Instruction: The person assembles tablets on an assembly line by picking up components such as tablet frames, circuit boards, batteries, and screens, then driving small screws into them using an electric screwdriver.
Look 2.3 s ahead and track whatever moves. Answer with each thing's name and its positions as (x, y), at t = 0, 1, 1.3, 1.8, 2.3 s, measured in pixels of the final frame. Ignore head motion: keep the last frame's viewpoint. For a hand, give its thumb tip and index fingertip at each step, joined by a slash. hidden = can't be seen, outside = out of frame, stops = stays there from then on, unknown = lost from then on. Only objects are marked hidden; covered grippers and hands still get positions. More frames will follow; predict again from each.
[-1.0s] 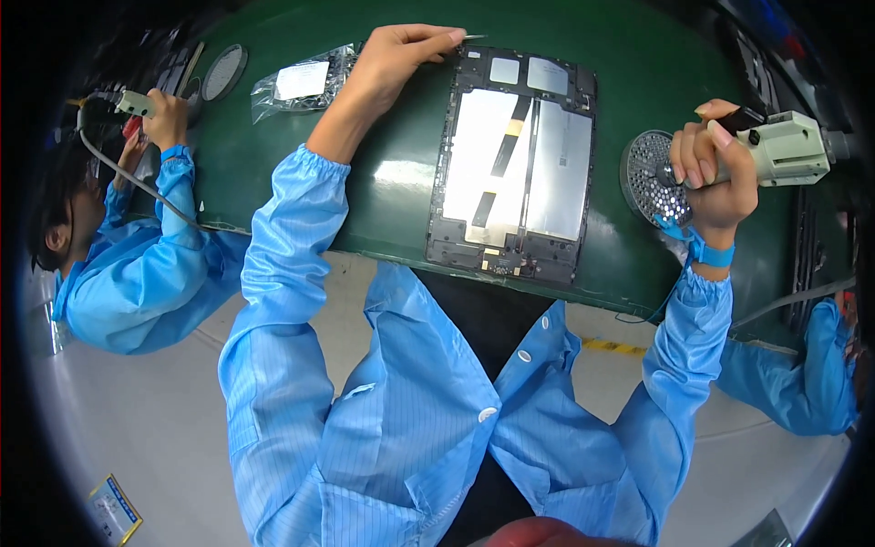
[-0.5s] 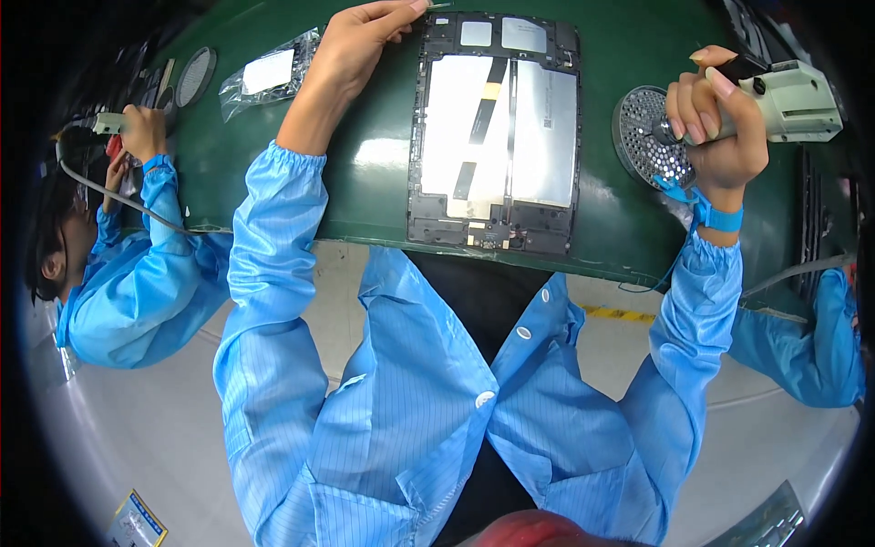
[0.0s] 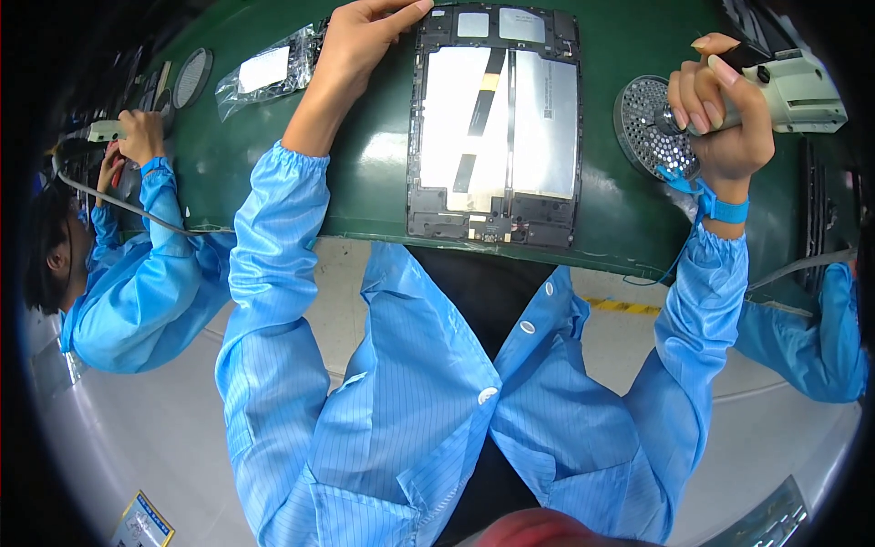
pale green electric screwdriver: (779, 96) outside outside outside outside
black tablet frame with silver panel: (495, 124) (549, 178) (537, 180) (528, 180) (519, 173)
left hand: (431, 5)/(433, 4) (484, 43)/(495, 50) (481, 43)/(493, 53) (476, 42)/(488, 51) (462, 39)/(476, 47)
right hand: (730, 71)/(693, 35) outside outside outside outside

